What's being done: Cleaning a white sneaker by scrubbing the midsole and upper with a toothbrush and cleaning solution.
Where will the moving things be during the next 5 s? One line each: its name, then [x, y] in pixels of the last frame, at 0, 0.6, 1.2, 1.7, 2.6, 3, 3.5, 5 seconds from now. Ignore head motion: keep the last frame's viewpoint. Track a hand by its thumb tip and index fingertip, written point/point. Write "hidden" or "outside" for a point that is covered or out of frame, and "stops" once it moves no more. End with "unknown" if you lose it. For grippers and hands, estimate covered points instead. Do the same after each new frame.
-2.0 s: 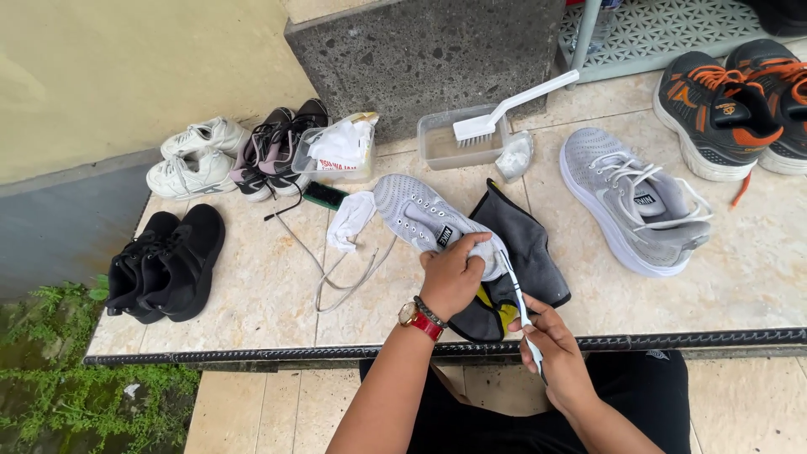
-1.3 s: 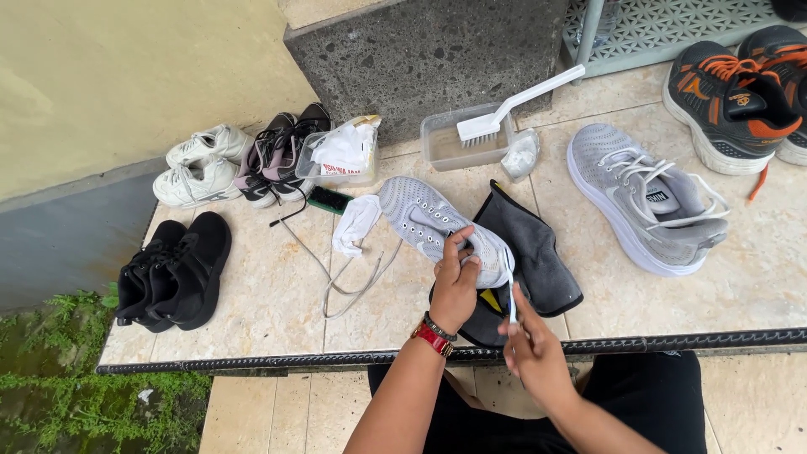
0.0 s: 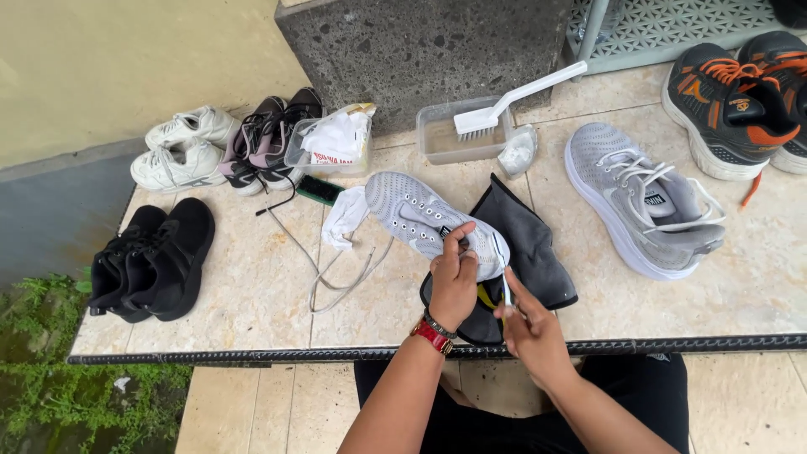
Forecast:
white and black toothbrush: [507, 290] [513, 278] [512, 280] [507, 260] [512, 285] [512, 285] [511, 272] [538, 169]
left hand: [466, 254]/[475, 229] [465, 244]/[468, 216] [472, 245]/[479, 218] [468, 244]/[475, 215] [469, 244]/[475, 216] [468, 245]/[475, 218] [468, 245]/[474, 218] [485, 239]/[472, 216]
right hand: [505, 310]/[509, 270] [517, 298]/[516, 259] [514, 311]/[515, 265] [509, 283]/[509, 246] [515, 317]/[515, 274] [515, 319]/[515, 274] [514, 294]/[514, 255] [542, 183]/[538, 163]

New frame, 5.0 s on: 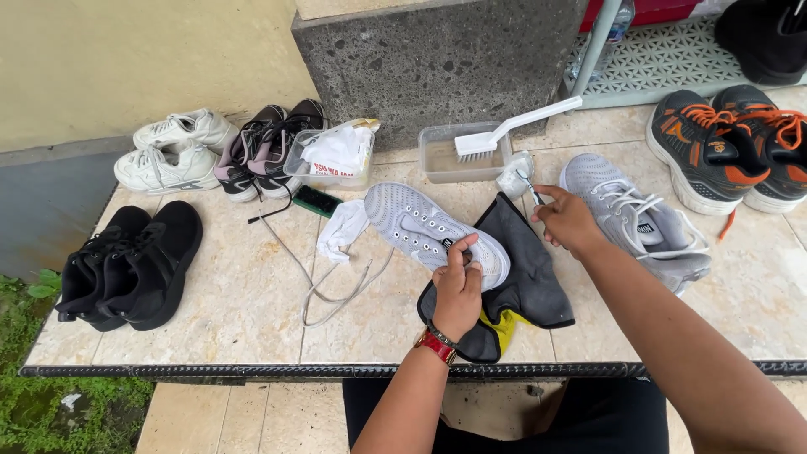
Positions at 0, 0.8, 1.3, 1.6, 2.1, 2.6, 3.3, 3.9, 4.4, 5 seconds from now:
white and black toothbrush: [536, 197] [526, 197] [533, 191] [532, 191] [524, 199] [525, 201] [536, 209] [522, 206] stops
right hand: [540, 210]/[535, 191] [528, 204]/[528, 191] [535, 199]/[535, 186] [532, 198]/[532, 185] [526, 203]/[527, 190] [525, 208]/[527, 195] [536, 206]/[533, 192] [522, 202]/[522, 190] stops

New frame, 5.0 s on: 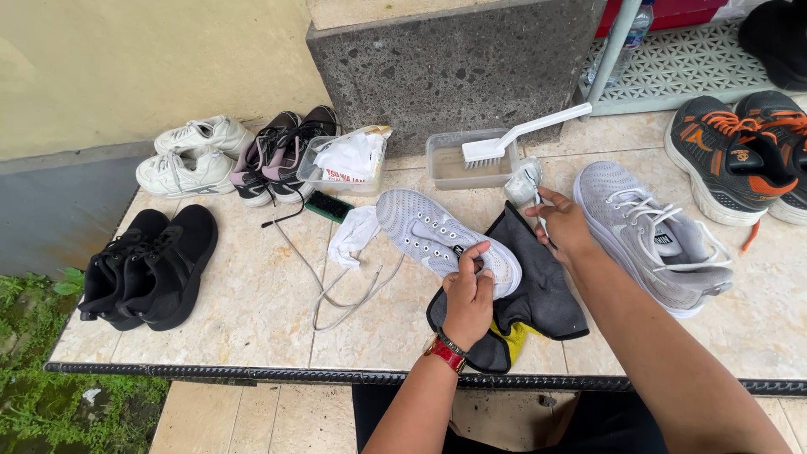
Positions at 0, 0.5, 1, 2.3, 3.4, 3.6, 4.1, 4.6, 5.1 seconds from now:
white and black toothbrush: [540, 209] [541, 209] [568, 219] [534, 331] [527, 313] [527, 320] [523, 305] [527, 316] [533, 330]
right hand: [541, 209]/[541, 195] [541, 206]/[541, 192] [572, 218]/[557, 197] [541, 353]/[535, 318] [534, 335]/[528, 299] [537, 344]/[530, 308] [529, 325]/[525, 293] [534, 335]/[528, 301] [541, 352]/[535, 318]

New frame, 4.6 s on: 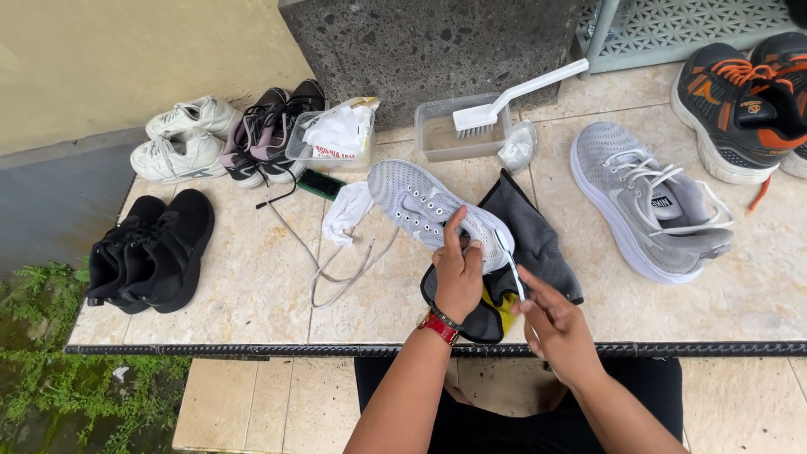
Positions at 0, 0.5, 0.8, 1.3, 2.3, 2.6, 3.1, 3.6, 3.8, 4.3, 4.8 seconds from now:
right hand: [525, 303]/[520, 269] [531, 320]/[527, 286] [527, 306]/[521, 271] [530, 320]/[524, 285] [525, 300]/[521, 266] [528, 322]/[522, 287] [522, 300]/[516, 265] [520, 298]/[517, 265] [525, 321]/[520, 283] [516, 296]/[514, 262] [516, 302]/[516, 265]

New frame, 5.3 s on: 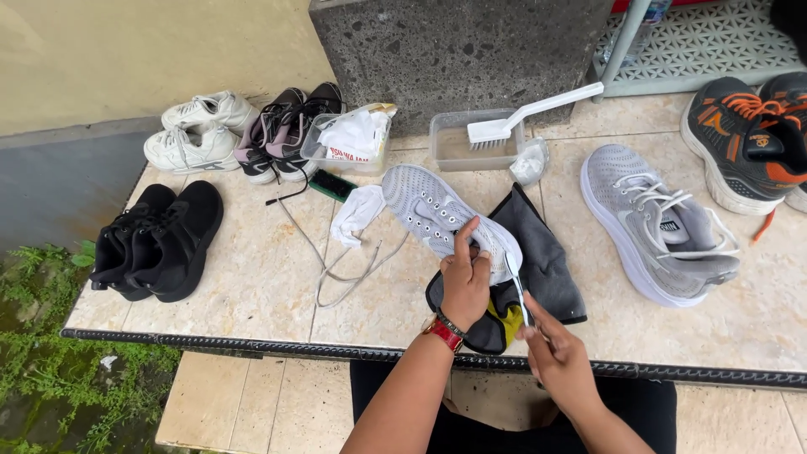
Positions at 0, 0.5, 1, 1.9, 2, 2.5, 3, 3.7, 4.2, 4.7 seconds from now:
white and black toothbrush: [523, 306] [525, 299] [526, 303] [523, 286] [524, 284] [528, 298] [527, 302] [525, 306] [521, 299] [520, 277]
right hand: [528, 332]/[527, 294] [531, 325]/[529, 288] [532, 332]/[527, 297] [529, 308]/[526, 272] [531, 305]/[527, 272] [536, 324]/[533, 287] [538, 330]/[532, 293] [532, 330]/[529, 296] [527, 322]/[523, 288] [528, 296]/[523, 265]

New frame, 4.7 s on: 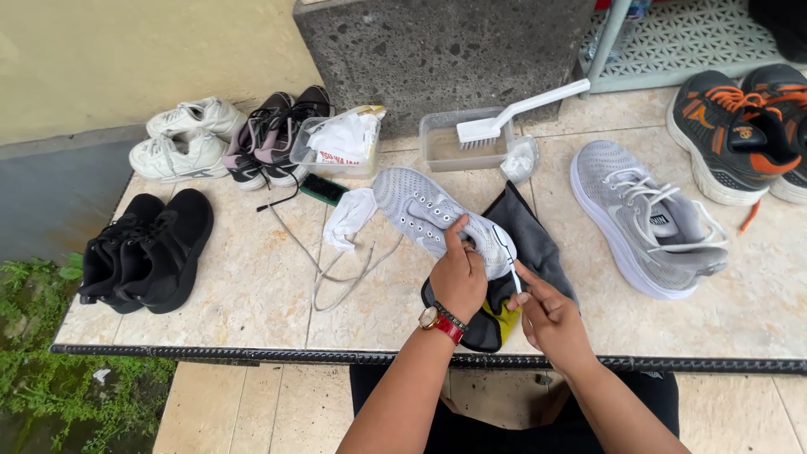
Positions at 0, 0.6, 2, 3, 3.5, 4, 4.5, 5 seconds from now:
white and black toothbrush: [514, 276] [516, 293] [505, 247] [516, 287] [514, 302] [507, 282] [506, 275] [507, 286]
right hand: [522, 295]/[517, 264] [535, 320]/[520, 285] [519, 262]/[499, 239] [529, 318]/[516, 277] [521, 331]/[517, 290] [518, 304]/[510, 268] [516, 297]/[508, 261] [518, 311]/[513, 275]

